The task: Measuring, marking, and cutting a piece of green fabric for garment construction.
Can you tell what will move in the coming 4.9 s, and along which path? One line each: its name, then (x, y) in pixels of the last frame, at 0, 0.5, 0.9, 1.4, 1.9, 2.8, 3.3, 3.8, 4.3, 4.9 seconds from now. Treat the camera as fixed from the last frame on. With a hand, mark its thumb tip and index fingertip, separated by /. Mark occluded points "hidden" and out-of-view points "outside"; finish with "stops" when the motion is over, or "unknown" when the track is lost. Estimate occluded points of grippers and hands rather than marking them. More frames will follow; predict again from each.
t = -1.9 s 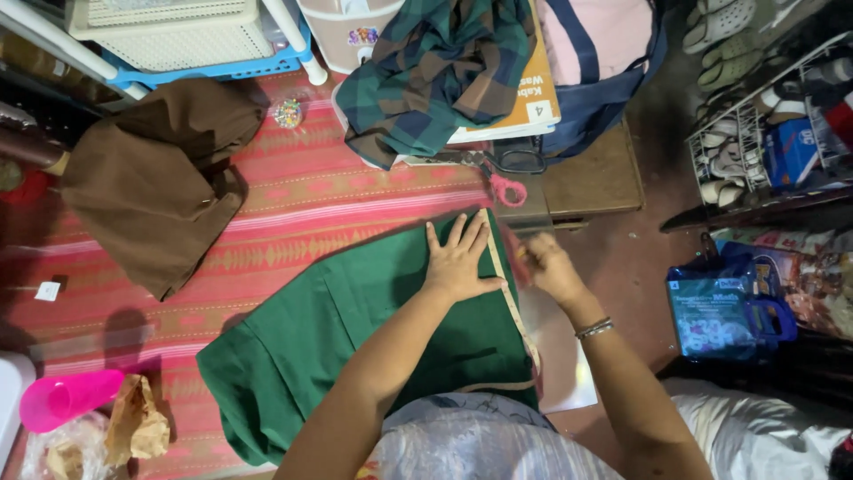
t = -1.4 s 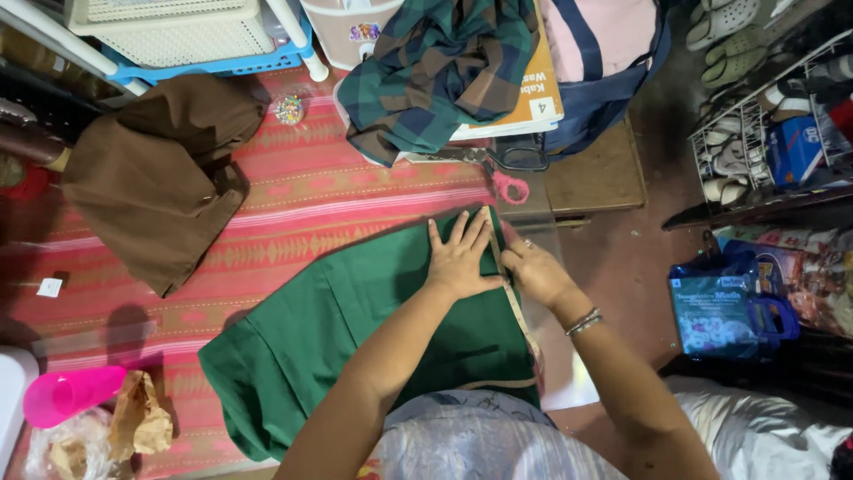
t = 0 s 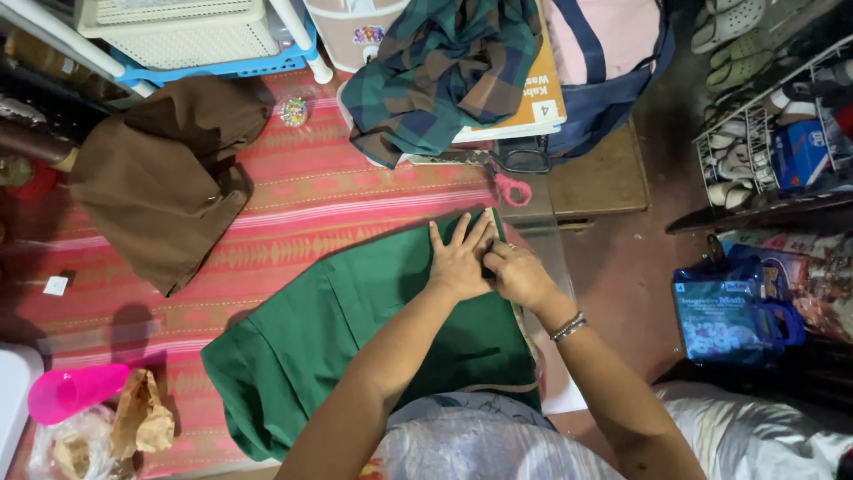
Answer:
beige measuring tape: (521, 320) (516, 316) (441, 337) (462, 333) (481, 327) (469, 295) (386, 344) stops
yellow tailor's chalk: hidden (550, 273) (530, 269) (493, 267) (496, 274) (501, 287) (414, 314) stops
left hand: (501, 284)/(494, 225) (483, 266)/(486, 241) (384, 311)/(386, 313) (430, 350)/(434, 326) (455, 330)/(465, 299) (461, 316)/(460, 297) (267, 370)/(265, 372) (149, 386)/(156, 394) (151, 380)/(149, 380) (152, 380)/(147, 388)
right hand: (484, 276)/(491, 265) (547, 272)/(554, 267) (530, 268)/(530, 262) (493, 263)/(490, 258) (508, 270)/(500, 266) (503, 282)/(506, 279) (453, 320)/(442, 311) (467, 326)/(459, 321) (463, 335)/(456, 330) (463, 339)/(458, 335)

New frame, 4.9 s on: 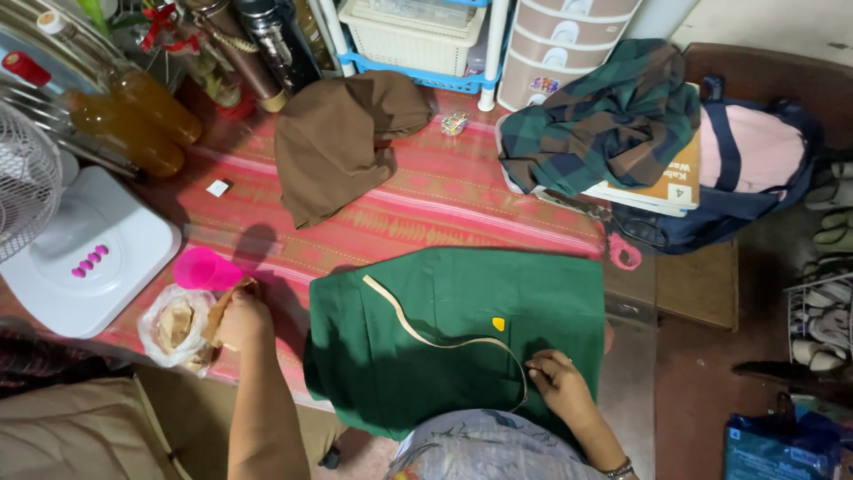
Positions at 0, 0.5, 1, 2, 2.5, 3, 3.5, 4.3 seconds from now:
green fabric garment: (453, 333) (453, 333) (453, 333) (453, 333) (453, 333) (453, 333) (463, 353) (464, 333)
beige measuring tape: (460, 344) (460, 344) (460, 344) (460, 344) (460, 344) (499, 331) (560, 343) (547, 311)
left hand: (254, 292)/(243, 298) (249, 300)/(237, 301) (291, 284)/(292, 275) outside (412, 453)/(406, 459) outside (442, 452)/(435, 397) (447, 360)/(437, 323)
right hand: (531, 369)/(526, 364) (529, 368)/(525, 362) (531, 365)/(526, 361) (529, 364)/(526, 364) (511, 394)/(526, 378) (519, 366)/(526, 371) (551, 385)/(554, 393) (533, 338)/(537, 333)

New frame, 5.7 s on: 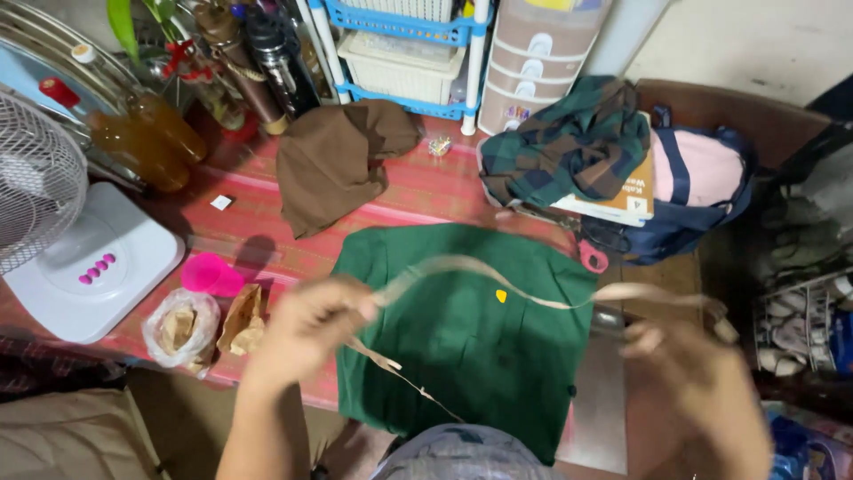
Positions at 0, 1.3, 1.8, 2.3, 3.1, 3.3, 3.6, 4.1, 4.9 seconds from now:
beige measuring tape: (500, 277) (376, 295) (466, 353) (531, 395) (496, 403) stops
yellow tailor's chalk: (501, 296) (501, 296) (501, 296) (501, 296) (498, 311) (495, 309) (497, 294) (414, 262) (293, 281)
left hand: (378, 312)/(384, 309) (238, 124)/(250, 148) unknown

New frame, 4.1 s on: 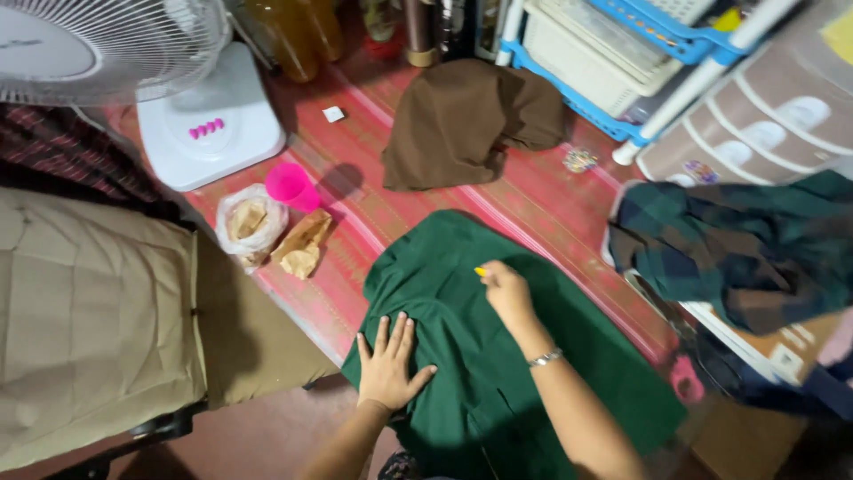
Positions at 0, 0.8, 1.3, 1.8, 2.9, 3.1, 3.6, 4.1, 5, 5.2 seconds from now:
green fabric garment: (493, 347) (493, 347) (493, 347) (512, 359) (458, 329) (475, 306) (452, 310) (436, 301) (450, 299) (446, 300)
yellow tailor's chalk: (480, 272) (356, 231) (356, 231) (356, 231) (356, 231) (356, 231) (356, 231) (356, 231) hidden hidden
left hand: (437, 369)/(411, 320) (435, 361)/(412, 317) (401, 345)/(382, 308) (390, 435)/(348, 369) (381, 234)/(353, 228) (400, 190)/(374, 183) (514, 335)/(524, 296) (519, 312)/(519, 276) (505, 390)/(532, 329) (502, 384)/(524, 327)
right hand: (489, 277)/(482, 268) (454, 359)/(454, 328) (421, 396)/(433, 357) (423, 395)/(436, 354) (481, 396)/(499, 367) (484, 410)/(502, 383) (496, 391)/(502, 376) (531, 370)/(553, 348) (520, 407)/(555, 386) (526, 415)/(557, 391)

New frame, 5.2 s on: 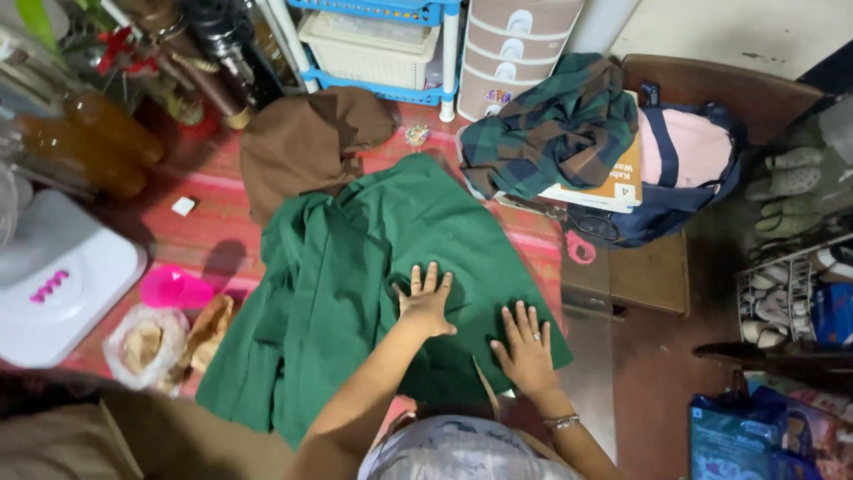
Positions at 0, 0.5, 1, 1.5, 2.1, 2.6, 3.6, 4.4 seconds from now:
scissors with pink and black handles: (562, 223) (562, 223) (562, 223) (562, 223) (562, 223) (562, 223) (561, 224) (576, 259)
left hand: (457, 329)/(449, 276) (483, 383)/(464, 346) (491, 416)/(483, 390) (489, 362)/(486, 344) (447, 283)/(427, 260) (456, 283)/(421, 250) (504, 358)/(480, 320) (503, 365)/(483, 326)
right hand: (492, 343)/(503, 309) (569, 454)/(576, 463) (609, 464)/(604, 458) (586, 412)/(573, 399) (497, 265)/(487, 250) (456, 248)/(457, 218) (552, 280)/(559, 254) (587, 282)/(601, 285)

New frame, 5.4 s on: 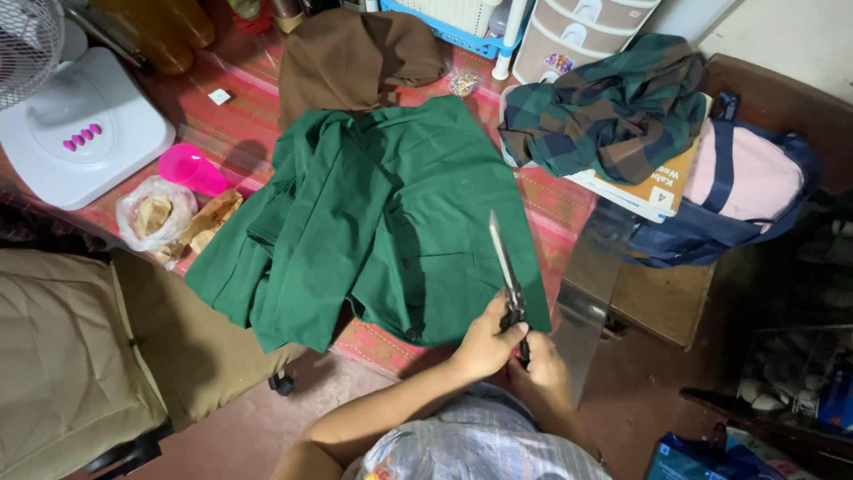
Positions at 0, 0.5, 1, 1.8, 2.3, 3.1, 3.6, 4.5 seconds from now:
scissors with pink and black handles: (513, 296) (503, 305) (502, 328) (488, 331) (479, 331) (483, 321) stops
left hand: (522, 324)/(512, 286) (500, 336)/(503, 328) (495, 328)/(504, 337) (480, 324)/(478, 330) (473, 325)/(475, 331) (477, 321)/(471, 322) stops
right hand: (511, 357)/(521, 353) (520, 341)/(525, 340) (510, 341)/(520, 339) (492, 348)/(490, 320) (494, 329)/(482, 316) (492, 323)/(485, 311) (489, 314)/(486, 305) (484, 314)/(482, 315)

